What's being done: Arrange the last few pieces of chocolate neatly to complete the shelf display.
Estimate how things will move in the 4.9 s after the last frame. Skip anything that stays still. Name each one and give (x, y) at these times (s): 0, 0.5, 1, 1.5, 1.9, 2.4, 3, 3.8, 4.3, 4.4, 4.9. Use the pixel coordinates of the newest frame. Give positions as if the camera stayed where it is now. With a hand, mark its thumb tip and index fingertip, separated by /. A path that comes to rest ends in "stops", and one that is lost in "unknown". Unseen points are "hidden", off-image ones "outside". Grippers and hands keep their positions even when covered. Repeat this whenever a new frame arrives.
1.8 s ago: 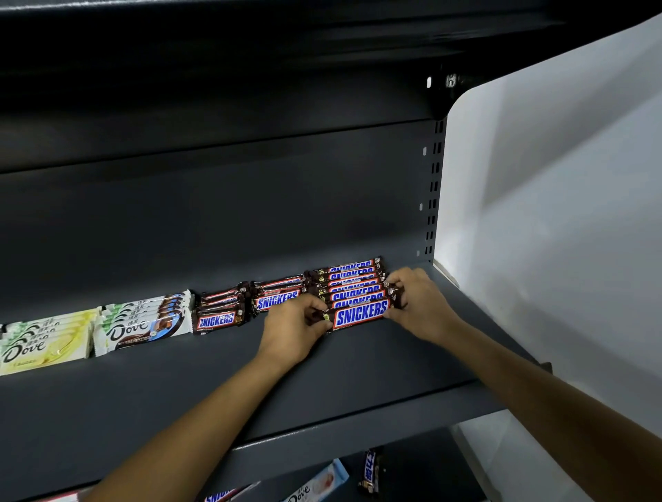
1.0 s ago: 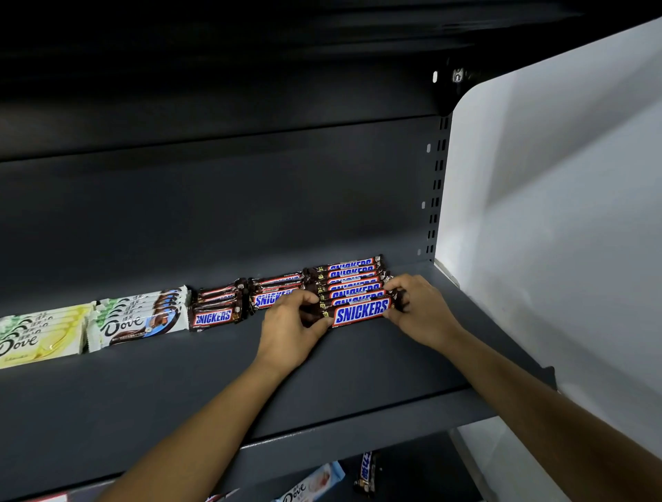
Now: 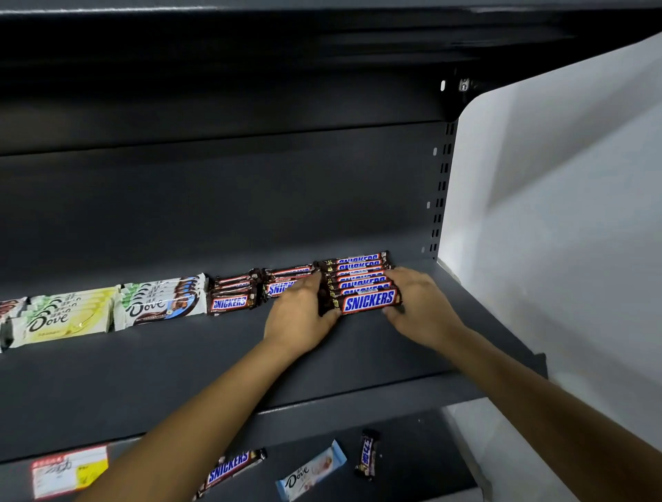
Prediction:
light blue Dove bar: (311, 472) (311, 472) (311, 472) (320, 466) (316, 470) outside (96, 490) outside outside outside outside
mini Snickers bar: (367, 454) (367, 454) (367, 454) (368, 445) (370, 452) (327, 491) (133, 478) outside outside outside outside
left hand: (339, 306)/(325, 275) (285, 484)/(301, 432) outside/(286, 483) (317, 482)/(305, 453) (309, 485)/(300, 459) outside outside outside outside outside outside
right hand: (382, 302)/(384, 269) (318, 463)/(313, 444) (365, 478)/(372, 481) (354, 455)/(380, 442) (365, 457)/(383, 451) outside/(327, 476) outside/(121, 477) outside outside outside outside

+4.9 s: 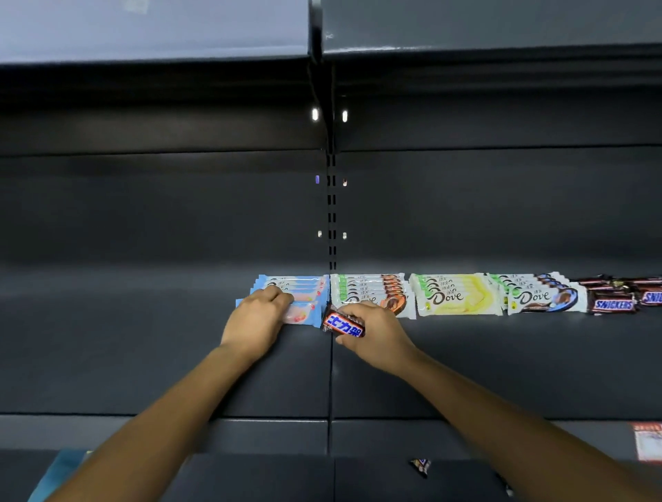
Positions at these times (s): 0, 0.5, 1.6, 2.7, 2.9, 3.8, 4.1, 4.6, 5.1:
light blue Dove bar: (283, 312) (288, 305) (295, 302) stops
mini Snickers bar: (344, 325) (343, 328) (386, 319) (638, 336) (633, 320) (640, 310) (627, 311) (624, 311) (617, 313)
left hand: (279, 314)/(289, 297) (283, 307)/(298, 287) (372, 332)/(389, 298) (642, 339)/(629, 315) (638, 330)/(636, 307) (624, 313)/(636, 311) (626, 315)/(614, 309) (609, 305)/(608, 319) (626, 314)/(612, 290)
right hand: (334, 332)/(336, 305) (333, 336)/(334, 309) (383, 331)/(386, 305) outside/(654, 324) (658, 329)/(643, 313) outside/(661, 306) (656, 302)/(648, 287) (646, 317)/(642, 286) (638, 317)/(629, 289)

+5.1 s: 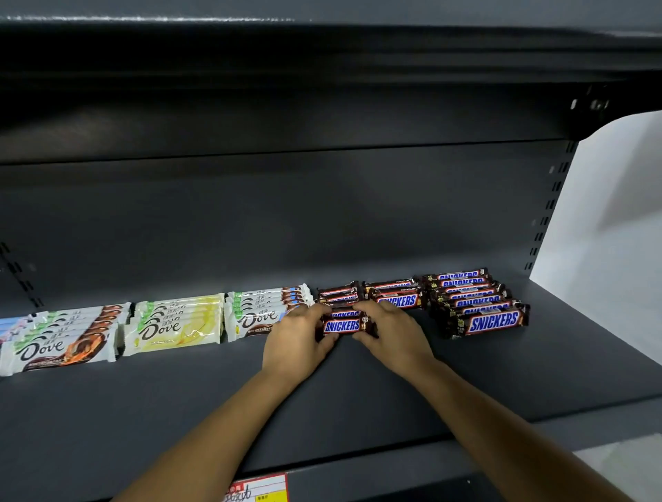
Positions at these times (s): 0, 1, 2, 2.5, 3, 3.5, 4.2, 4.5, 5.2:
large Snickers bar: (308, 496) (308, 496) (308, 496) (303, 497) (304, 491) outside outside (458, 411) (493, 345)
large Snickers bar: hidden hidden (292, 468) (292, 468) (299, 444) (330, 479) outside (546, 391) (556, 335)
left hand: (337, 329)/(331, 303) (330, 342)/(326, 324) outside outside/(292, 495) outside/(299, 477) outside outside (429, 427)/(433, 394) (477, 364)/(481, 334)
right hand: (353, 330)/(353, 299) (371, 338)/(367, 315) outside (310, 475)/(315, 473) (291, 453)/(311, 432) (334, 494)/(334, 460) outside/(455, 470) (527, 406)/(514, 345) (525, 349)/(516, 311)

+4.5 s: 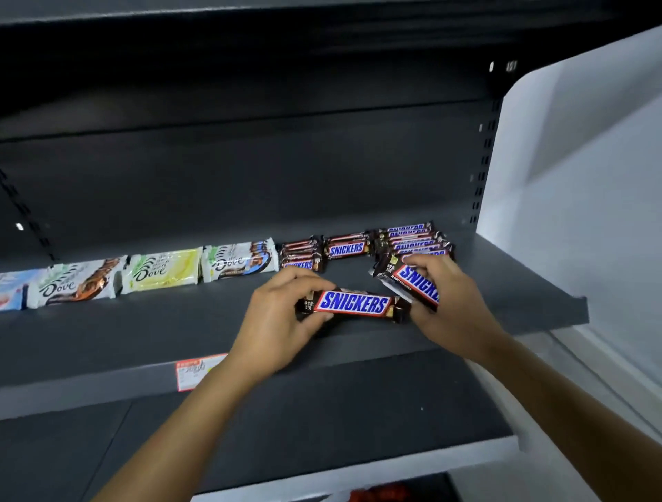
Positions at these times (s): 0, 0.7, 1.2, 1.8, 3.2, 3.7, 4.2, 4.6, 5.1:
large Snickers bar: (354, 303) (410, 272) (423, 267) (427, 261) stops
large Snickers bar: (416, 284) (458, 260) (462, 253) (447, 223) (432, 269) stops
left hand: (329, 312)/(331, 288) (395, 286)/(399, 262) (412, 277)/(403, 257) (440, 251)/(417, 220) (409, 279)/(403, 264) (403, 270)/(394, 256) (330, 310)/(320, 282) (193, 435)/(199, 402) (161, 487)/(160, 450)
right hand: (413, 303)/(403, 258) (436, 274)/(434, 246) (444, 272)/(446, 245) (432, 230)/(432, 214) (447, 272)/(444, 257) (446, 262)/(444, 248) (353, 301)/(349, 279) (231, 421)/(233, 405) (213, 469)/(217, 450)

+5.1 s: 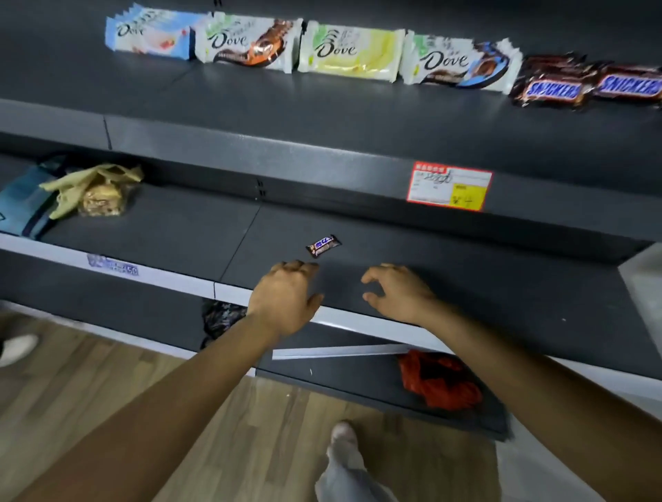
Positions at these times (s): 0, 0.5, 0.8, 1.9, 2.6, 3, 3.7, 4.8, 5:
mini Snickers bar: (323, 245) (323, 245) (328, 249) (541, 236) outside (628, 96) (595, 89) (580, 85) (580, 84)
left hand: (321, 290)/(317, 258) (327, 260)/(317, 236) (322, 254)/(321, 245) (528, 253)/(544, 209) (652, 160)/outside (602, 135)/(599, 92) (543, 107)/(555, 98) (560, 97)/(561, 66) (562, 93)/(561, 66)
right hand: (362, 294)/(362, 279) (337, 261)/(335, 233) (339, 262)/(336, 231) (576, 232)/(559, 235) outside (625, 116)/(656, 61) (586, 115)/(597, 80) (579, 92)/(581, 72) (579, 91)/(583, 71)

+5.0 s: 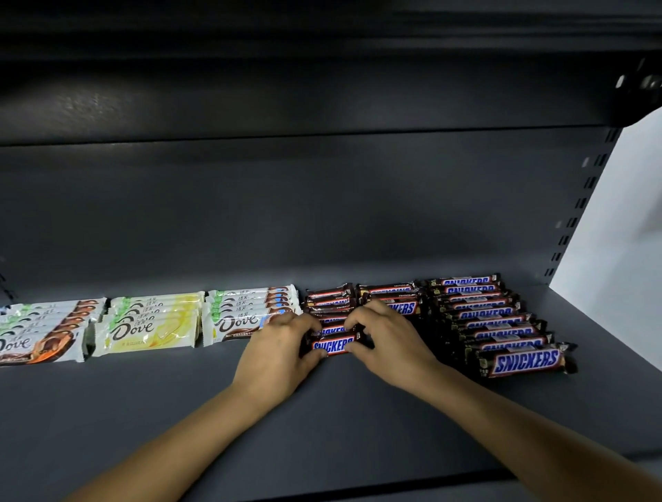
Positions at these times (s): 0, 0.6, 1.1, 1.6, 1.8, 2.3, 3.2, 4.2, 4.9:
left hand: (328, 347)/(323, 322) (320, 350)/(315, 321) (322, 348)/(312, 315) (347, 353)/(340, 318) (342, 354)/(339, 317) (342, 348)/(341, 319) (499, 376)/(488, 323) (441, 374)/(429, 334) (150, 370)/(148, 344)
right hand: (343, 341)/(342, 320) (344, 343)/(350, 308) (353, 337)/(356, 300) (404, 301)/(380, 288) (398, 304)/(377, 291) (398, 304)/(376, 293) (521, 360)/(489, 336) (471, 361)/(454, 336) (223, 339)/(231, 320)

